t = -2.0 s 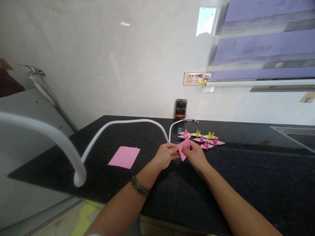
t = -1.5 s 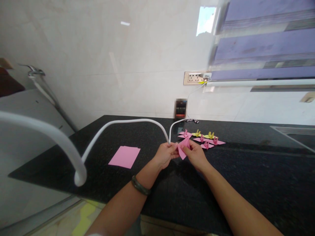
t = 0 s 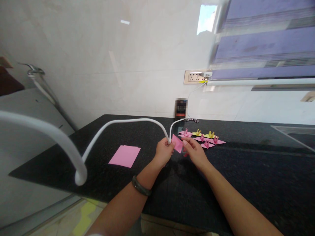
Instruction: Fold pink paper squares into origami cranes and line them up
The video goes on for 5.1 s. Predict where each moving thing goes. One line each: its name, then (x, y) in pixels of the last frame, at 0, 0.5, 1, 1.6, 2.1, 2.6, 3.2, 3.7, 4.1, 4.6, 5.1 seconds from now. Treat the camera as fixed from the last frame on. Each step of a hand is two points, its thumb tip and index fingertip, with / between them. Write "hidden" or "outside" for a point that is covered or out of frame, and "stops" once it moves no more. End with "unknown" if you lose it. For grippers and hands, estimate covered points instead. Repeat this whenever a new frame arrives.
left hand: (176, 143)/(175, 143) (176, 145)/(174, 139) (178, 145)/(177, 142) (179, 146)/(175, 140) (179, 146)/(176, 139) (180, 144)/(181, 142) (180, 147)/(181, 148) (182, 150)/(181, 151) stops
right hand: (184, 143)/(181, 140) (180, 148)/(181, 139) (182, 145)/(182, 140) (182, 146)/(181, 144) (183, 145)/(181, 144) (182, 146)/(179, 145) (182, 146)/(180, 144) (182, 146)/(180, 145) stops

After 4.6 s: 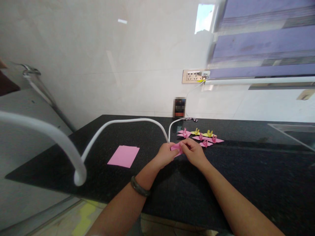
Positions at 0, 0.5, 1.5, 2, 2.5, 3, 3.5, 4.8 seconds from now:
left hand: (181, 149)/(181, 151) (180, 148)/(180, 150) (180, 152)/(179, 154) (178, 149)/(179, 144) (178, 150)/(179, 144) (175, 143)/(180, 143) (177, 143)/(180, 146) (177, 143)/(180, 147)
right hand: (183, 144)/(180, 147) (183, 144)/(179, 146) (181, 145)/(184, 152) (180, 148)/(181, 151) (180, 146)/(180, 149) (181, 144)/(180, 144) stops

